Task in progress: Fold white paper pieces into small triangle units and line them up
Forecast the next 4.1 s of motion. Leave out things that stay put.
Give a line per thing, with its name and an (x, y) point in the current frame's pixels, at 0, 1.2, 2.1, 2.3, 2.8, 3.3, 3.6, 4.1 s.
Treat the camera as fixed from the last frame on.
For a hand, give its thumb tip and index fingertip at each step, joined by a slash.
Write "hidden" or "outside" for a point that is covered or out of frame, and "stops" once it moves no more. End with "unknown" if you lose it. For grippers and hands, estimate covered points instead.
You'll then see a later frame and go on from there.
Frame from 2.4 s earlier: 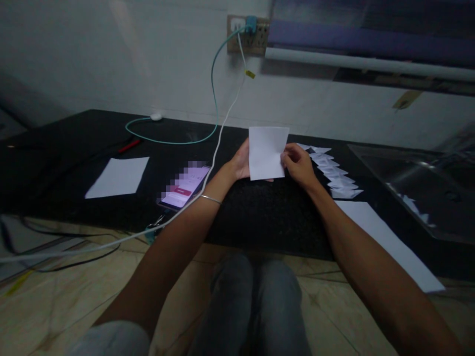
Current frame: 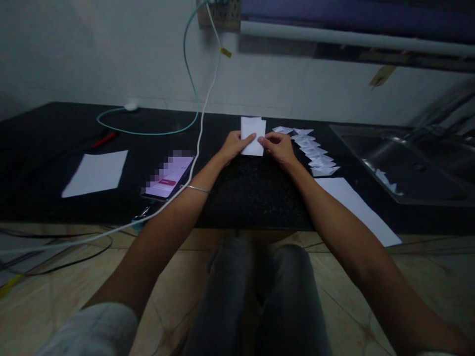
white paper piece: (253, 135) (254, 137) (254, 137) (253, 137) (261, 131) (261, 126) (260, 126) (253, 136)
left hand: (257, 134)/(255, 139) (256, 135)/(256, 138) (256, 135)/(256, 136) (255, 135)/(256, 137) (260, 140)/(256, 151) (259, 134)/(249, 154) (257, 133)/(247, 155) (252, 131)/(243, 150)
right hand: (258, 137)/(263, 143) (263, 133)/(267, 146) (258, 140)/(264, 148) (257, 141)/(264, 147) (264, 136)/(269, 141) (263, 136)/(267, 146) (264, 137)/(267, 148) (260, 145)/(266, 155)

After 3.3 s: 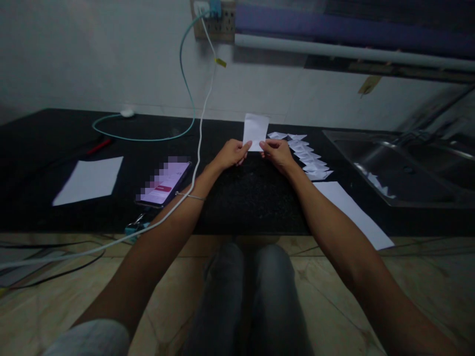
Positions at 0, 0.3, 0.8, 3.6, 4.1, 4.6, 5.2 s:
white paper piece: (255, 133) (255, 132) (248, 142) (255, 146) (254, 145) (256, 149) (256, 150)
left hand: (254, 140)/(245, 159) (252, 140)/(243, 160) (247, 137)/(239, 156) (247, 148)/(247, 150) (247, 147)/(246, 149) (246, 146)/(249, 147) (252, 141)/(255, 155)

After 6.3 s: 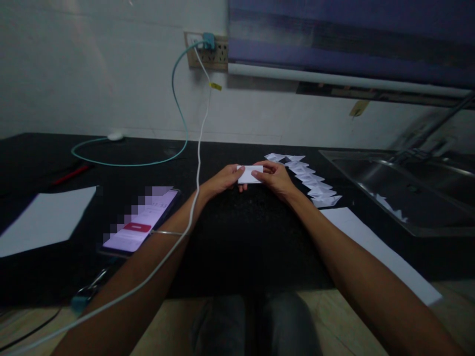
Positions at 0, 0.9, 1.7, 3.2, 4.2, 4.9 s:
white paper piece: (250, 174) (250, 180) (248, 179) (252, 168) (258, 173) (260, 175)
left hand: (251, 167)/(248, 183) (254, 171)/(247, 180) (249, 164)/(243, 182) (248, 169)/(243, 176) (257, 173)/(253, 184) (259, 176)/(249, 188)
right hand: (253, 173)/(253, 168) (250, 175)/(249, 173) (254, 171)/(252, 172) (250, 176)/(249, 172) (256, 164)/(256, 169) (256, 163)/(260, 169)

